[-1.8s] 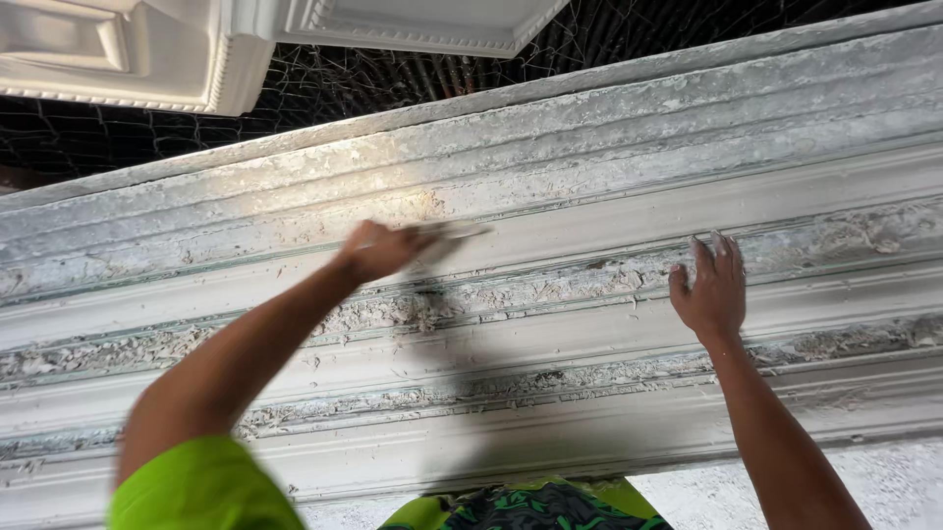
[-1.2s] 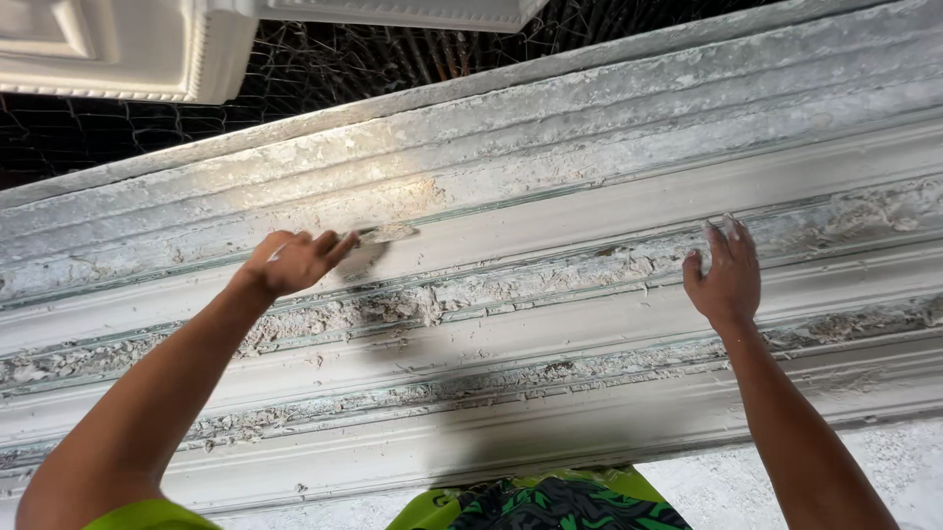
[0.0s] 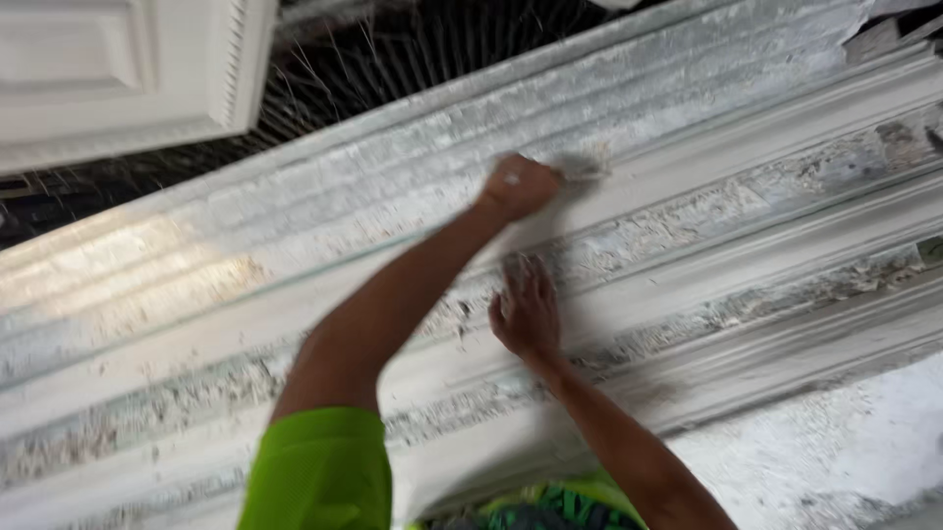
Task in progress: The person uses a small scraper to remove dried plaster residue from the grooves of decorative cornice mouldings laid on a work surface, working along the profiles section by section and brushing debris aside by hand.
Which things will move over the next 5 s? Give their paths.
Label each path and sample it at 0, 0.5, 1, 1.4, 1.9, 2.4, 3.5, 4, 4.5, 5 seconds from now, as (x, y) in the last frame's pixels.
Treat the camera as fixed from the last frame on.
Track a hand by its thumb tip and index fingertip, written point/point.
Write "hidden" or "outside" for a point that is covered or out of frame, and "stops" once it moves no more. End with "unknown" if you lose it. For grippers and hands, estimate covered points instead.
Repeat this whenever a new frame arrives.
small metal scraper: (575, 172) (347, 250) (467, 205) (615, 154) (511, 210) (572, 183) (646, 139) (705, 126) (673, 137) (682, 129)
left hand: (543, 185)/(537, 191) (331, 264)/(323, 250) (447, 221)/(441, 212) (595, 164)/(589, 161) (481, 229)/(492, 206) (527, 204)/(557, 178) (636, 151)/(616, 143) (676, 147)/(667, 138) (660, 147)/(641, 144) (661, 142)/(657, 130)
right hand: (499, 297)/(510, 262) (677, 234)/(690, 197) (680, 234)/(690, 200) (678, 235)/(688, 203) (670, 242)/(680, 210) (669, 240)/(675, 212) (865, 151)/(895, 115) (858, 155)/(896, 122) (856, 160)/(883, 131) (860, 157)/(885, 130)

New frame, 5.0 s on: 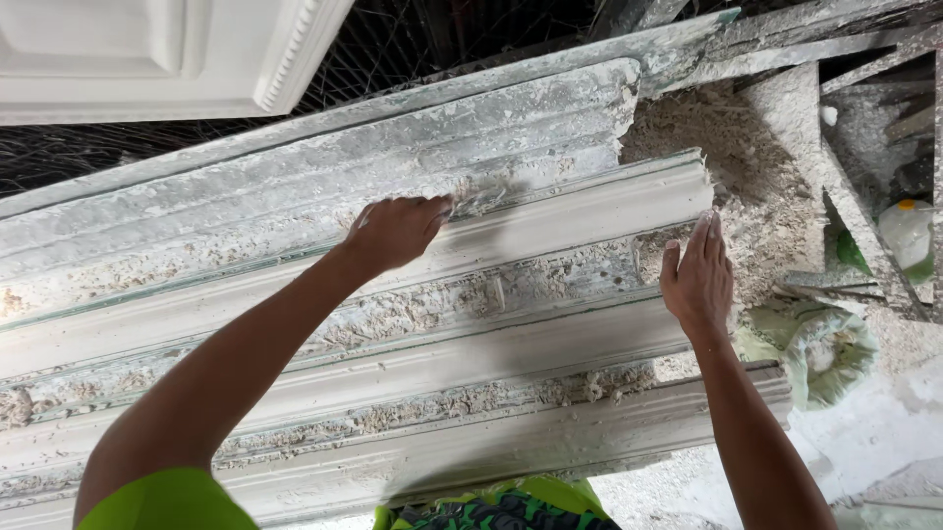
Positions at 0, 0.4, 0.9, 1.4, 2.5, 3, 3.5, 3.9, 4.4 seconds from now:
small metal scraper: (469, 202) (473, 194) (457, 221) (509, 210) (581, 183) (659, 156) (726, 163) (496, 193) (617, 163)
left hand: (438, 216)/(445, 198) (441, 218)/(459, 197) (387, 243)/(428, 224) (428, 230)/(477, 215) (522, 207)/(535, 199) (594, 172)/(583, 183) (715, 164)/(696, 177) (476, 202)/(473, 186) (595, 181)/(571, 186)
right hand: (674, 244)/(710, 217) (670, 240)/(709, 212) (673, 244)/(704, 215) (668, 243)/(703, 216) (669, 240)/(695, 212) (660, 239)/(690, 211) (666, 241)/(691, 212) (663, 243)/(680, 220) (668, 236)/(687, 210)

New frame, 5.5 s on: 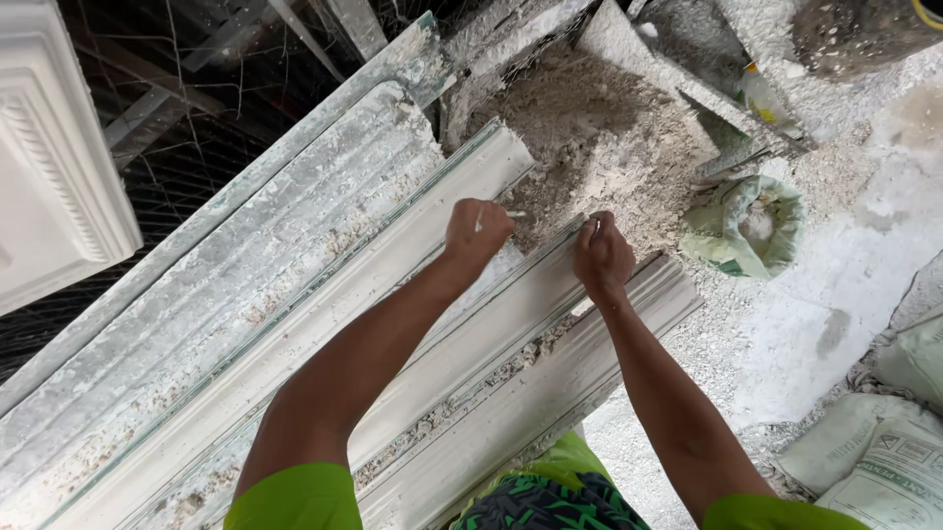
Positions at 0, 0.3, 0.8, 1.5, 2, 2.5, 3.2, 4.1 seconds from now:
small metal scraper: (511, 215) (505, 219) (448, 259) (508, 217) (443, 290) (373, 338) (297, 391) (442, 265)
left hand: (497, 230)/(497, 238) (489, 247)/(490, 249) (440, 289)/(442, 274) (516, 249)/(512, 229) (428, 317)/(437, 299) (366, 376)/(355, 351) (294, 432)/(298, 411) (439, 304)/(438, 293)
right hand: (590, 217)/(591, 221) (589, 219)/(590, 219) (589, 223)/(590, 235) (593, 220)/(591, 234) (594, 215)/(594, 222) (518, 131)/(524, 140) (525, 132)/(532, 142) (615, 206)/(615, 194)

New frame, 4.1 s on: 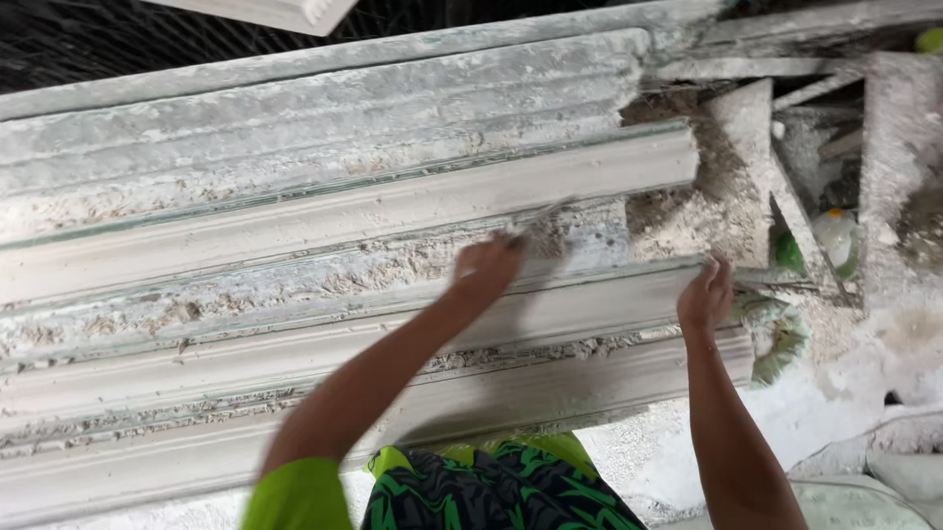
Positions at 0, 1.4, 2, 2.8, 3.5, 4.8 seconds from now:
small metal scraper: (536, 225) (378, 260) (491, 242) (544, 268) (320, 413) (321, 454)
left hand: (512, 259)/(515, 248) (336, 291)/(359, 273) (448, 265)/(474, 245) (523, 286)/(523, 260) (341, 440)/(318, 423) (322, 448)/(326, 454)
right hand: (714, 264)/(713, 254) (706, 260)/(710, 252) (701, 259)/(706, 251) (697, 259)/(710, 251) (405, 318)/(406, 304) (343, 402)/(341, 395)

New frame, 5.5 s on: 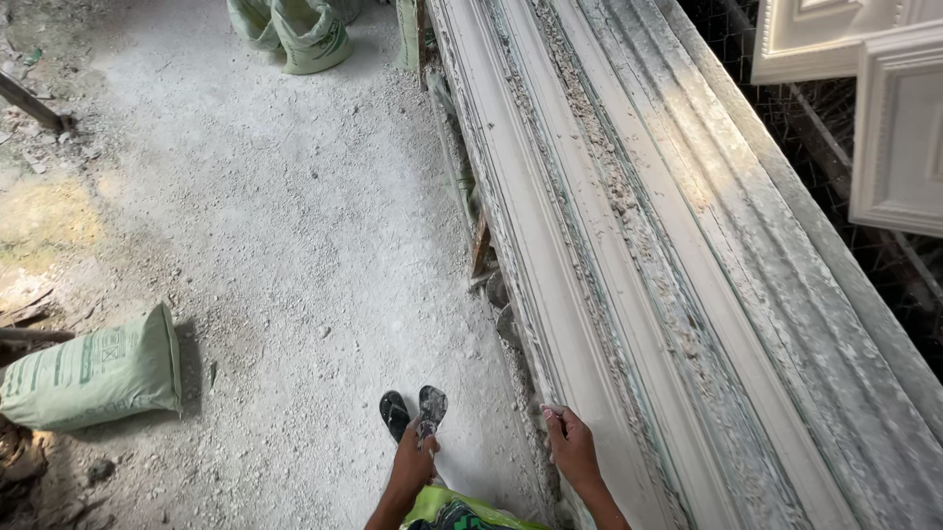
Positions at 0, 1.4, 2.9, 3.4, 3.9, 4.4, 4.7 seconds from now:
small metal scraper: (430, 411) (485, 116) (558, 65) (562, 90) (544, 73) (561, 107) (565, 125)
left hand: (431, 438)/(421, 418) (480, 129)/(482, 136) (541, 63)/(553, 66) (532, 48)/(541, 36) (527, 84)/(527, 96) (541, 96)/(548, 104) (550, 111)/(559, 120)
right hand: (549, 418)/(542, 414) (467, 138)/(496, 119) (552, 62)/(560, 66) (563, 80)/(563, 91) (526, 76)/(537, 88) (528, 187)/(520, 194) (513, 195)/(505, 202)

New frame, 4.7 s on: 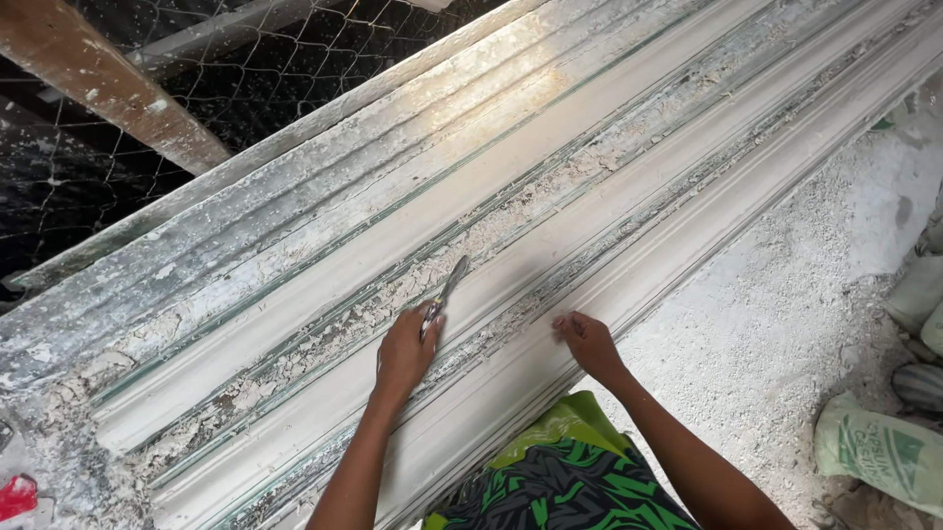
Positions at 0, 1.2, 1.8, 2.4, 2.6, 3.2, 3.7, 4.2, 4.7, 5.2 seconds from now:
small metal scraper: (446, 290) (546, 159) (544, 155) (562, 145) (614, 112) (634, 99) (662, 74) (648, 90) (679, 71) (704, 50)
left hand: (437, 319)/(429, 303) (533, 169)/(528, 157) (534, 169)/(528, 156) (558, 156)/(549, 144) (600, 127)/(597, 119) (614, 110)/(623, 98) (645, 87)/(645, 78) (637, 105)/(626, 95) (663, 85)/(663, 70) (681, 70)/(686, 53)
right hand: (558, 321)/(555, 328) (674, 108)/(680, 89) (660, 119)/(663, 96) (658, 125)/(661, 103) (657, 125)/(660, 103) (661, 122)/(665, 101) (650, 125)/(653, 106) (734, 62)/(743, 41) (730, 67)/(740, 48) (731, 67)/(740, 50)

